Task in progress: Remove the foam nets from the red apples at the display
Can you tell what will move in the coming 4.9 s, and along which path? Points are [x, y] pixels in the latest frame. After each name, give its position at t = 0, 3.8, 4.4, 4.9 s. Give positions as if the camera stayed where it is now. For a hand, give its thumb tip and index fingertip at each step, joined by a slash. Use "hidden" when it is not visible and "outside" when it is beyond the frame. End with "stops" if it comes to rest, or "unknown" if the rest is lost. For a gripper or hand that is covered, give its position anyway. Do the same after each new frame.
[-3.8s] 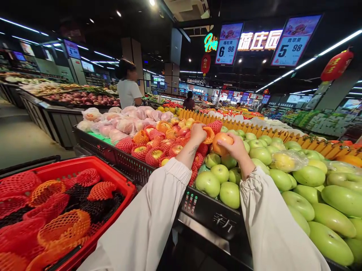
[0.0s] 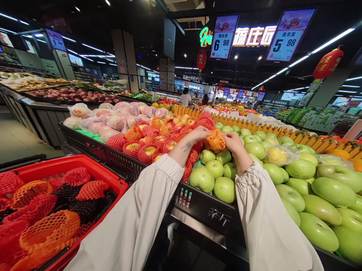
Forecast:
orange foam net: [215, 141] [221, 130] [223, 126] [229, 123]
red-yellow apple: [216, 142] [221, 131] [223, 127] [231, 123]
right hand: [218, 134]/[221, 135] [216, 132]/[222, 127] [220, 125]/[226, 125] [229, 121]/[230, 122]

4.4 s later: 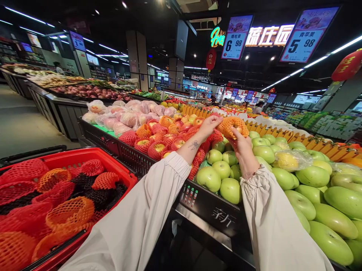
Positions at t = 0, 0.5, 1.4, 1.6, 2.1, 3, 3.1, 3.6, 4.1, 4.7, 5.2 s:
orange foam net: [232, 127] [239, 124] [231, 128] [233, 128] [240, 121] [234, 129] [234, 129] [231, 134] [231, 139] [237, 138] [189, 93]
red-yellow apple: [232, 129] [240, 125] [233, 129] [234, 128] [240, 123] [234, 129] [234, 129] [231, 134] [230, 138] [236, 137] [190, 94]
left hand: [226, 117]/[220, 123] [233, 129]/[224, 130] [223, 113]/[218, 123] [224, 117]/[219, 125] [233, 118]/[223, 122] [229, 142]/[232, 120] [231, 145]/[233, 118] [229, 146]/[231, 125] [225, 150]/[230, 132] [231, 155]/[234, 133] [193, 116]/[180, 109]
right hand: [230, 126]/[235, 127] [239, 123]/[240, 124] [230, 125]/[231, 127] [235, 124]/[234, 126] [247, 119]/[238, 120] [231, 124]/[241, 126] [228, 125]/[240, 126] [236, 125]/[237, 125] [242, 124]/[239, 131] [262, 122]/[245, 130] [242, 121]/[228, 129]

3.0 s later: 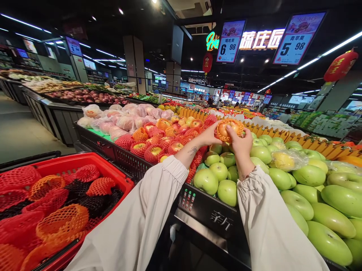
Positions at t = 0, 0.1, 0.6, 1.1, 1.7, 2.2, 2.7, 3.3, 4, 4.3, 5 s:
orange foam net: [228, 130] [228, 130] [226, 136] [225, 140] [231, 140] [182, 98] [189, 106] stops
red-yellow apple: [228, 131] [228, 131] [226, 136] [225, 140] [231, 139] [183, 99] [189, 107] stops
dark red apple: hidden hidden hidden hidden hidden hidden [185, 130] [188, 125] [225, 125] [233, 147] [219, 130]
red foam net: hidden hidden hidden hidden hidden hidden hidden [216, 142] [229, 145] [231, 133] [218, 146]
left hand: [226, 144]/[228, 121] [227, 146]/[229, 119] [226, 148]/[227, 127] [222, 151]/[227, 133] [228, 156]/[230, 134] [189, 118]/[177, 112] [188, 125]/[183, 122] [195, 117]/[187, 113] [230, 125]/[227, 124] [236, 151]/[234, 143] [226, 131]/[218, 127]
right hand: [227, 126]/[237, 127] [224, 127]/[236, 127] [232, 126]/[233, 127] [237, 125]/[235, 132] [257, 122]/[241, 131] [237, 123]/[225, 130] [230, 124]/[224, 132] [212, 144]/[211, 141] [234, 134]/[240, 133] [232, 128]/[236, 132] [216, 147]/[222, 148]

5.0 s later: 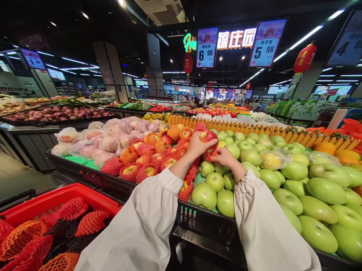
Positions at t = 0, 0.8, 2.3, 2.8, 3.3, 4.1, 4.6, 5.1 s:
dark red apple: [209, 140] [207, 140] [216, 148] [213, 144] [216, 140] [215, 145] [222, 143] [223, 144]
red foam net: [210, 155] [209, 136] [217, 147] [214, 144] [219, 141] [215, 145] [220, 142] [221, 143]
right hand: [208, 157]/[214, 157] [210, 146]/[214, 145] [224, 135]/[226, 137] [224, 135]/[218, 138] [208, 148]/[219, 135] [222, 135]/[215, 136] [228, 134]/[220, 135] [230, 134]/[220, 135]

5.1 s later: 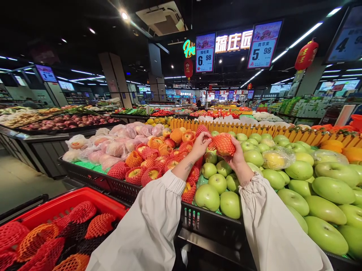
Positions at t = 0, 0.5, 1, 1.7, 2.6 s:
dark red apple: [224, 145] [220, 145] [216, 142] [218, 147] [210, 144]
red foam net: [222, 145] [218, 147] [217, 146] [218, 148] [212, 147]
left hand: [214, 139]/[210, 137] [213, 142]/[212, 138] [223, 151]/[216, 137] [222, 148]/[220, 142] [219, 151]/[214, 136]
right hand: [230, 136]/[220, 137] [221, 142]/[220, 140] [223, 137]/[221, 138] [226, 136]/[226, 139] [222, 141]/[220, 140]

